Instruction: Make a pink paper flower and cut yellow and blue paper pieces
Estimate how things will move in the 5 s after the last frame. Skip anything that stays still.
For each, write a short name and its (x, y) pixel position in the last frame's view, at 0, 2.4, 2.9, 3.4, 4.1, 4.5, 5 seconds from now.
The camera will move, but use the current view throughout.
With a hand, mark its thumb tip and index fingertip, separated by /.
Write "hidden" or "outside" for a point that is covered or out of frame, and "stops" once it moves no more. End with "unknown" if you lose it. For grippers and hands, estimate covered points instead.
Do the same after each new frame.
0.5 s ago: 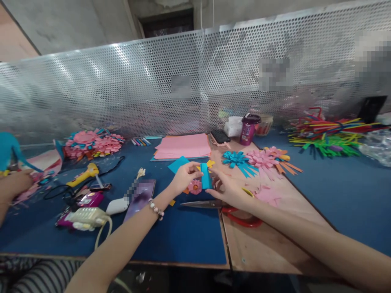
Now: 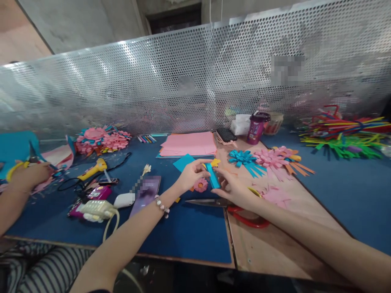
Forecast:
red and yellow handled scissors: (229, 207) hidden hidden hidden (255, 195) stops
creased blue paper sheet: (213, 177) (199, 160) (201, 162) (206, 166) (214, 173) stops
left hand: (212, 174)/(213, 161) (193, 163)/(193, 158) (198, 165)/(195, 160) (204, 170)/(198, 159) (212, 177)/(205, 164) stops

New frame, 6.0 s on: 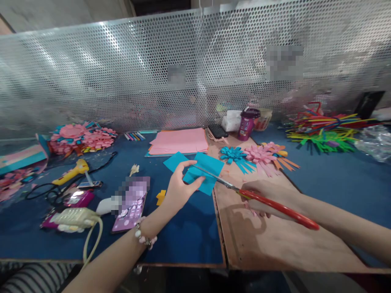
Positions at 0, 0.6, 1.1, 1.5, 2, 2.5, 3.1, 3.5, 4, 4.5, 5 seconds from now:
red and yellow handled scissors: (244, 194) (241, 192) (239, 191) (237, 190) (237, 192) (237, 192) (234, 192) stops

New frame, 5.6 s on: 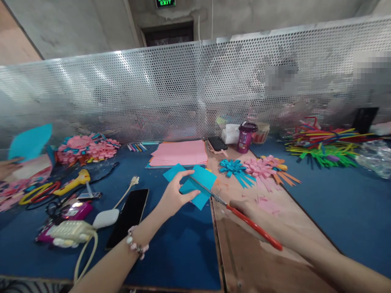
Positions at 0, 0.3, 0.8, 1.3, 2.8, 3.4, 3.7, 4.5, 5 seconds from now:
red and yellow handled scissors: (230, 208) (232, 205) (213, 221) (226, 233) stops
creased blue paper sheet: (199, 186) (184, 172) (188, 178) (205, 213) (212, 224) stops
left hand: (199, 191)/(194, 173) (181, 173)/(178, 163) (182, 174)/(182, 172) (206, 202)/(206, 199) (216, 210)/(213, 219) (213, 208)/(212, 216) (214, 212)/(212, 219) stops
right hand: (236, 211)/(237, 219) (240, 207)/(245, 215) (225, 226)/(218, 218) (218, 223)/(209, 198) (220, 205)/(217, 205) (218, 210)/(218, 212) stops

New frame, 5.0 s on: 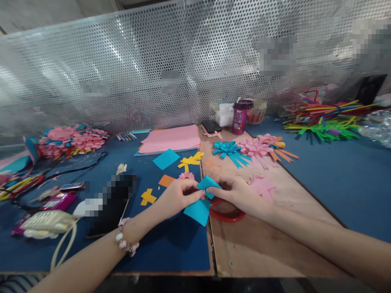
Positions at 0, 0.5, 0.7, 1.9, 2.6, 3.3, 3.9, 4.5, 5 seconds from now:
creased blue paper sheet: (201, 204) (201, 204) (200, 205) (202, 209) stops
left hand: (204, 193)/(204, 198) (204, 194)/(203, 199) (204, 195)/(204, 199) (206, 198)/(202, 204) stops
right hand: (207, 189)/(210, 192) (207, 190)/(208, 193) (207, 192)/(207, 193) (212, 195)/(210, 195) (210, 192)/(217, 195) (209, 192)/(218, 196) (209, 189)/(214, 194) (210, 187)/(216, 195) (210, 186)/(213, 191)

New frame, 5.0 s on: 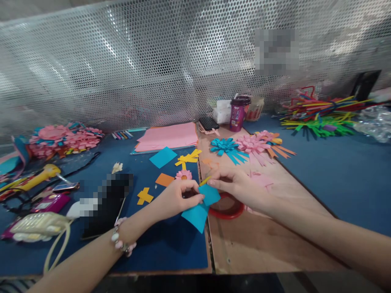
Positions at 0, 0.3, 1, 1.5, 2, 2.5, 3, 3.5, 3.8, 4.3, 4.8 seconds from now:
creased blue paper sheet: (199, 209) (201, 206) (203, 188) (205, 187) (207, 182) (204, 180) (204, 188) stops
small blue paper piece: hidden (218, 175) (220, 167) stops
left hand: (204, 198)/(201, 202) (203, 195)/(204, 190) (203, 195)/(202, 173) (198, 183)/(201, 169) (201, 184)/(202, 177) (199, 180)/(197, 172) (198, 182)/(201, 183) (199, 186)/(199, 184) stops
right hand: (207, 184)/(210, 188) (219, 165)/(224, 173) (211, 181)/(208, 162) (207, 192)/(200, 172) (207, 182)/(203, 179) (207, 193)/(202, 173) (213, 187)/(207, 186) (210, 185)/(205, 182) stops

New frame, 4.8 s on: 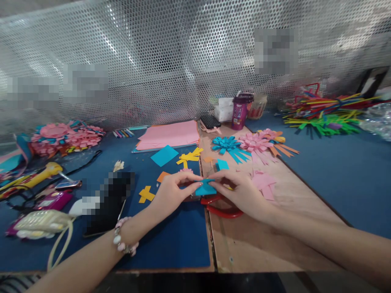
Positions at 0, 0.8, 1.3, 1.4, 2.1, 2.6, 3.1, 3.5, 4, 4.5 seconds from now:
creased blue paper sheet: (205, 187) (205, 189) (209, 191) (209, 190) (209, 190) (209, 188) (208, 187) (207, 181) (212, 186) (211, 180)
left hand: (200, 184)/(202, 180) (201, 184)/(202, 174) (203, 188)/(203, 171) (203, 187)/(201, 168) (202, 186)/(195, 162) (200, 185)/(196, 162) (200, 184)/(198, 168) (199, 182)/(199, 176) (203, 188)/(204, 183) (201, 184)/(201, 177)
right hand: (213, 183)/(208, 181) (210, 187)/(205, 180) (206, 194)/(202, 194) (206, 194)/(202, 194) (207, 199)/(204, 197) (207, 199)/(204, 197) (208, 193)/(211, 199) (208, 187)/(213, 192) (206, 195)/(202, 197) (207, 191)/(207, 193)

